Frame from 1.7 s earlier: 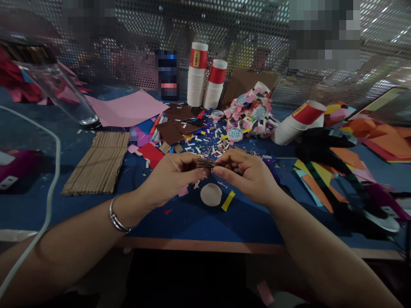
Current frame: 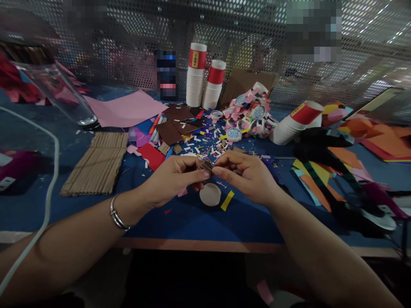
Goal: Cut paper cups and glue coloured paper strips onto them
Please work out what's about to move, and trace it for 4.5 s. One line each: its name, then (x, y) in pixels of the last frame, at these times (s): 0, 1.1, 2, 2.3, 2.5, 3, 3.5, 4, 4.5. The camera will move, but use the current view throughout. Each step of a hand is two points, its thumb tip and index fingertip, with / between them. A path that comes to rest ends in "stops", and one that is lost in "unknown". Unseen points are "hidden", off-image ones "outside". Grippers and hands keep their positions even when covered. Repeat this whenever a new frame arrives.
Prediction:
small brown corrugated cardboard piece: (206, 165) (190, 148) (195, 181) (196, 188) stops
small dark metal thread snips: (213, 164) (221, 174) (269, 200) (267, 200) (266, 201) (270, 198) (244, 191) (224, 178) (231, 166)
red paper sheet: (152, 156) (152, 156) (152, 156) (152, 156) (152, 156) (151, 155) (154, 127) (181, 143) (173, 133)
left hand: (217, 175)/(205, 180) (198, 153)/(193, 147) (204, 184)/(203, 179) (182, 154)/(184, 152) (153, 130)/(151, 125) (152, 157)/(147, 146) (163, 116)/(153, 116) (185, 137)/(174, 130) (186, 137)/(179, 131)
right hand: (211, 170)/(217, 174) (218, 175)/(223, 174) (255, 192)/(254, 193) (255, 193)/(253, 193) (252, 193)/(251, 194) (257, 192)/(255, 192) (235, 190)/(235, 187) (229, 185)/(227, 182) (232, 173)/(235, 174)

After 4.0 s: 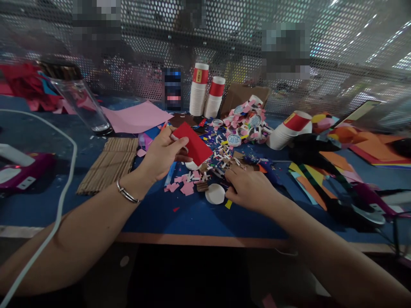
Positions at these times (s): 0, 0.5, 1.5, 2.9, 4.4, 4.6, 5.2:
small dark metal thread snips: (227, 179) (234, 167) (228, 163) (232, 164) hidden hidden hidden
red paper sheet: (193, 144) (188, 134) (204, 148) (209, 153) (211, 163) (213, 165) (215, 165)
left hand: (193, 140)/(183, 135) (196, 140)/(189, 135) (211, 155)/(210, 153) (220, 165)/(217, 161) (222, 170)/(219, 170) (224, 171)/(221, 175) (217, 162)/(214, 164)
right hand: (232, 186)/(230, 183) (235, 173)/(238, 175) (226, 166)/(227, 167) (227, 169)/(229, 173) (226, 171)/(228, 175) (227, 172)/(229, 178) (229, 170)/(229, 174)

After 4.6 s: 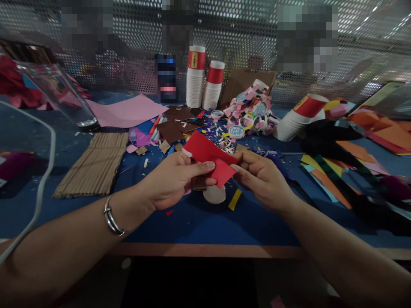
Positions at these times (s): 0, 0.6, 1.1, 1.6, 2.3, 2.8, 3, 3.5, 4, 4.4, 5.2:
small dark metal thread snips: hidden hidden hidden hidden hidden hidden hidden hidden (232, 167) (235, 162) (242, 150)
red paper sheet: (209, 157) (212, 157) (213, 162) (218, 169) (226, 181) (214, 175) (217, 184) (231, 214) (159, 165) (160, 159) (160, 159)
narrow red paper strip: hidden hidden hidden hidden hidden hidden hidden (228, 166) (218, 163) (217, 167) (216, 176)
left hand: (224, 165)/(221, 169) (216, 153)/(211, 157) (220, 158)/(211, 159) (230, 174)/(216, 169) (226, 168)/(219, 169) (236, 173)/(225, 180) (238, 178)/(223, 183) (245, 197)/(225, 199) (169, 145)/(167, 137) (222, 183)/(220, 182) (220, 177)/(214, 178)
right hand: (228, 166)/(231, 174) (230, 163)/(231, 169) (228, 165)/(232, 172) (226, 166)/(229, 173) (225, 167)/(228, 172) (223, 169)/(229, 176) (223, 172)/(229, 178) (225, 171)/(229, 173) (219, 171)/(225, 173) (209, 183)/(218, 182) (230, 158)/(232, 160)

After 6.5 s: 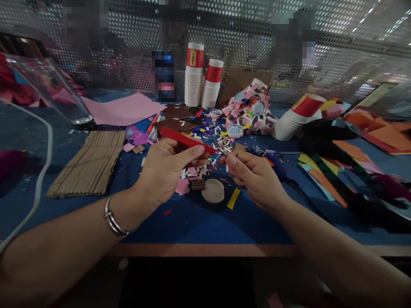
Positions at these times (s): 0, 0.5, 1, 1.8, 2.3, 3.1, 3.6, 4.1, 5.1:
small dark metal thread snips: (225, 154) (225, 156) (226, 157) (226, 157) (225, 153) (242, 147) (229, 155) (227, 159) (227, 155)
narrow red paper strip: (187, 141) (194, 148) (195, 150) (210, 159) (203, 150) (210, 164) (190, 153) (194, 160) (195, 147)
left hand: (212, 146)/(204, 145) (215, 153)/(211, 154) (216, 154)/(211, 156) (227, 163)/(210, 161) (216, 164)/(207, 163) (235, 175)/(218, 170) (214, 154)/(205, 151) (218, 162)/(208, 159) (216, 158)/(211, 162)
right hand: (227, 155)/(224, 171) (225, 160)/(226, 174) (225, 160)/(227, 176) (227, 158)/(229, 176) (229, 156)/(230, 174) (229, 156)/(233, 161) (231, 152)/(225, 172) (226, 158)/(228, 178) (229, 154)/(229, 174)

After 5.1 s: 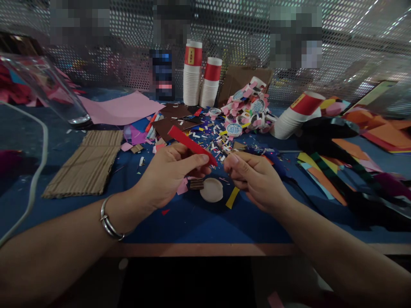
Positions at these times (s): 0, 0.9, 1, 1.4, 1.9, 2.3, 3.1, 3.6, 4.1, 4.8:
narrow red paper strip: (193, 145) (218, 180) (218, 182) (218, 183) (204, 174) (209, 159) (204, 154) (207, 180) (210, 179) (219, 182)
left hand: (214, 156)/(209, 161) (228, 187)/(221, 203) (228, 191)/(222, 203) (228, 190)/(222, 204) (229, 166)/(218, 173) (216, 163)/(208, 177) (207, 155)/(199, 177) (223, 172)/(216, 192) (226, 179)/(213, 175) (233, 181)/(213, 179)
right hand: (227, 153)/(228, 173) (224, 160)/(228, 180) (224, 159)/(228, 179) (224, 160)/(230, 182) (227, 157)/(230, 180) (226, 159)/(230, 181) (227, 157)/(231, 178) (220, 163)/(227, 167) (230, 153)/(230, 168) (221, 161)/(228, 178)

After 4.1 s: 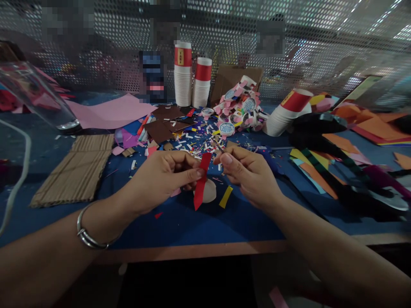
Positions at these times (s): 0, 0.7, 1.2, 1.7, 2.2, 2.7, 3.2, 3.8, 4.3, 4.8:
small dark metal thread snips: (220, 151) (214, 158) (212, 159) (213, 159) (215, 160) (217, 156) (214, 164) (211, 170) (218, 171) (215, 172)
narrow red paper strip: (201, 181) (209, 183) (211, 184) (207, 184) (196, 182) (192, 162) (198, 156) (203, 162) (195, 158) (192, 161)
left hand: (217, 180)/(204, 176) (223, 181)/(204, 180) (223, 184)/(206, 181) (216, 182)/(204, 180) (204, 173)/(199, 176) (199, 165)/(191, 153) (201, 169)/(207, 149) (205, 174)/(212, 153) (197, 173)/(199, 156) (193, 166)/(200, 162)
right hand: (219, 154)/(221, 168) (210, 162)/(220, 178) (210, 163)/(218, 180) (211, 164)/(223, 181) (213, 163)/(229, 183) (217, 159)/(224, 177) (208, 167)/(222, 185) (207, 169)/(227, 187) (211, 172)/(226, 178) (229, 172)/(231, 168)

